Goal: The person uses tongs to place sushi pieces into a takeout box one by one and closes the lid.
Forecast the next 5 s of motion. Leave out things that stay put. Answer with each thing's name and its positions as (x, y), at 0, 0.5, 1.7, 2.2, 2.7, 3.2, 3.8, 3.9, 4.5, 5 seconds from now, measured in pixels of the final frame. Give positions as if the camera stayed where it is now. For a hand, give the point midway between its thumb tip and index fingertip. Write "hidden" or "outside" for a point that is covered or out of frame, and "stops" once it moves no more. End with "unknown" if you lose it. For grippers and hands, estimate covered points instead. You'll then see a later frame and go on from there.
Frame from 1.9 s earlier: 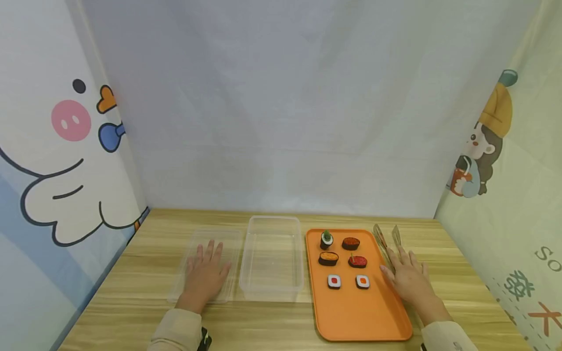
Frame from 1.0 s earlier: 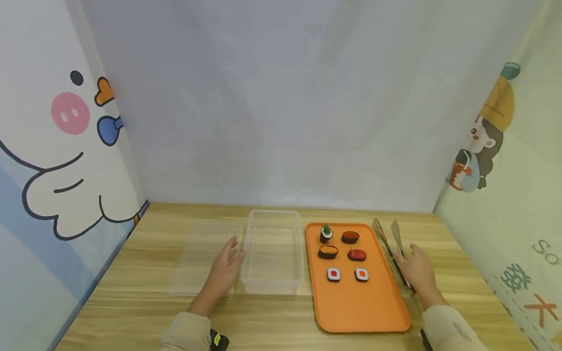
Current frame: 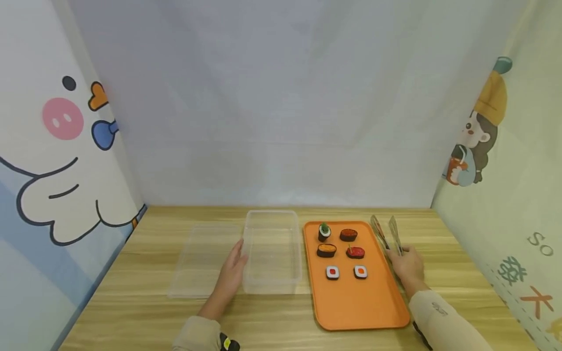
metal tongs: (390, 243) (392, 237) (365, 228) (351, 235) (345, 236) (344, 234) (322, 217) (314, 217) (289, 219) (278, 223)
green-topped cone sushi: (324, 232) (324, 232) (324, 232) (324, 232) (324, 232) (324, 230) (301, 213) (294, 214) (269, 217) (260, 222)
right hand: (385, 245) (389, 244) (367, 236) (356, 239) (348, 241) (349, 239) (331, 224) (324, 223) (298, 221) (289, 222)

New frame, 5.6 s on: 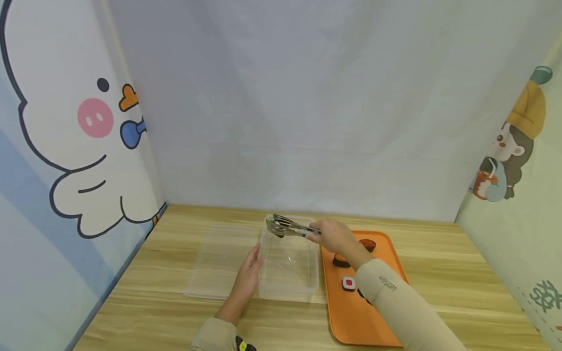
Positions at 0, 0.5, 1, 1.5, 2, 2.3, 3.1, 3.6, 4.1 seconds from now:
metal tongs: (292, 227) (292, 229) (301, 228) (335, 225) (370, 237) (387, 243) (388, 249) (383, 242) (369, 234)
green-topped cone sushi: (276, 226) (274, 241) stops
dark red roe sushi: (367, 245) (367, 245) (367, 245) (367, 245) (367, 245) (367, 245) (364, 247) (361, 240) (346, 231)
right hand: (302, 228) (300, 229) (310, 228) (342, 228) (374, 239) (390, 245) (391, 249) (387, 243) (375, 234)

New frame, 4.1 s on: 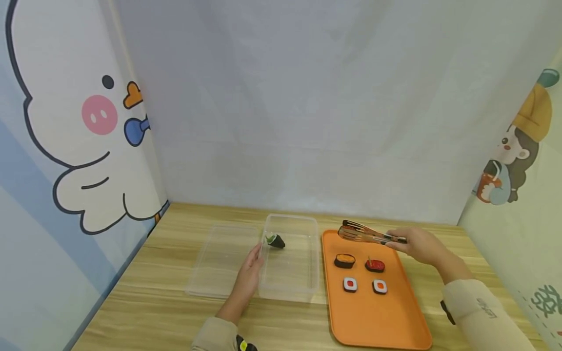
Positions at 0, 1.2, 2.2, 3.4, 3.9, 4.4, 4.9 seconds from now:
metal tongs: (371, 235) (324, 230) (323, 229) (360, 236) (368, 250) (368, 257) (367, 257)
dark red roe sushi: (348, 232) (303, 230) (303, 236) stops
right hand: (377, 235) (333, 228) (330, 227) (367, 236) (373, 249) (373, 256) (372, 255)

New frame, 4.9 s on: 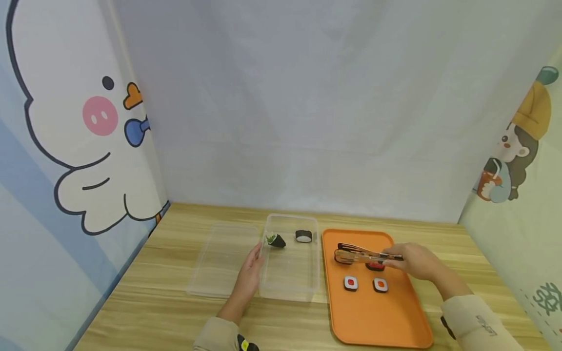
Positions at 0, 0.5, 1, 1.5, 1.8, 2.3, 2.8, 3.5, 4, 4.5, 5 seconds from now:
metal tongs: (367, 255) (360, 242) (333, 239) (310, 244) (303, 246) (302, 245) (308, 242) (345, 241) (378, 248) (398, 258) (402, 262)
orange-topped oval sushi: (344, 256) (335, 243) (308, 242) (286, 247) (279, 249) (274, 269) stops
right hand: (373, 254) (367, 243) (342, 240) (319, 244) (312, 244) (312, 244) (318, 242) (352, 241) (382, 249) (400, 259) (405, 264)

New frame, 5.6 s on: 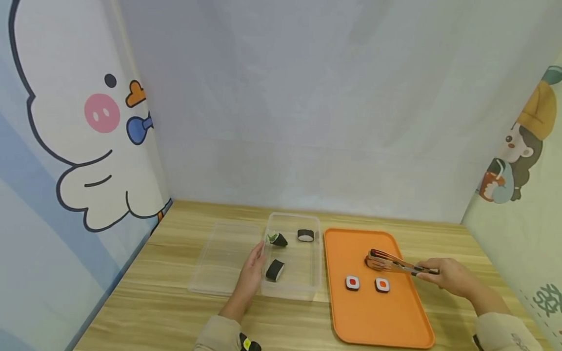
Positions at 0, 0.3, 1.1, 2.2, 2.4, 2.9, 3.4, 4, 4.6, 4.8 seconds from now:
metal tongs: (400, 264) (396, 257) (362, 238) (324, 234) (324, 234) (327, 233) (346, 240) (376, 273) (379, 282) (377, 278)
bright red oval sushi: (374, 261) (368, 254) (334, 236) (301, 237) (301, 238) (303, 248) stops
right hand: (404, 266) (400, 260) (369, 237) (333, 233) (332, 232) (334, 232) (352, 241) (379, 271) (384, 280) (382, 275)

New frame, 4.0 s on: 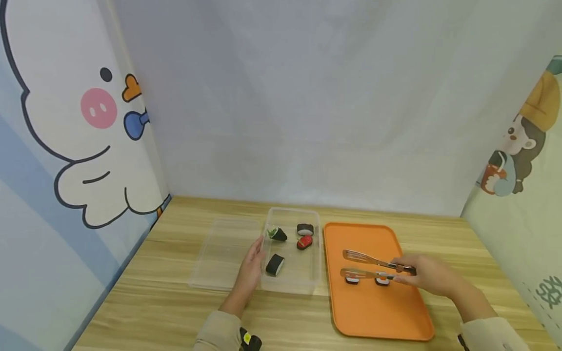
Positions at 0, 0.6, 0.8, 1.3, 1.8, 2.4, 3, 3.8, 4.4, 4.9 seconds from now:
metal tongs: (377, 267) (379, 276) (378, 272) (365, 253) (334, 244) (330, 245) (331, 246) (383, 252) (408, 269) (415, 280)
square maki with red center: (352, 277) (351, 276) (349, 271) (334, 253) (306, 246) (302, 249) (302, 268) stops
right hand: (380, 266) (385, 274) (383, 270) (371, 253) (344, 245) (338, 245) (340, 245) (386, 252) (411, 270) (418, 279)

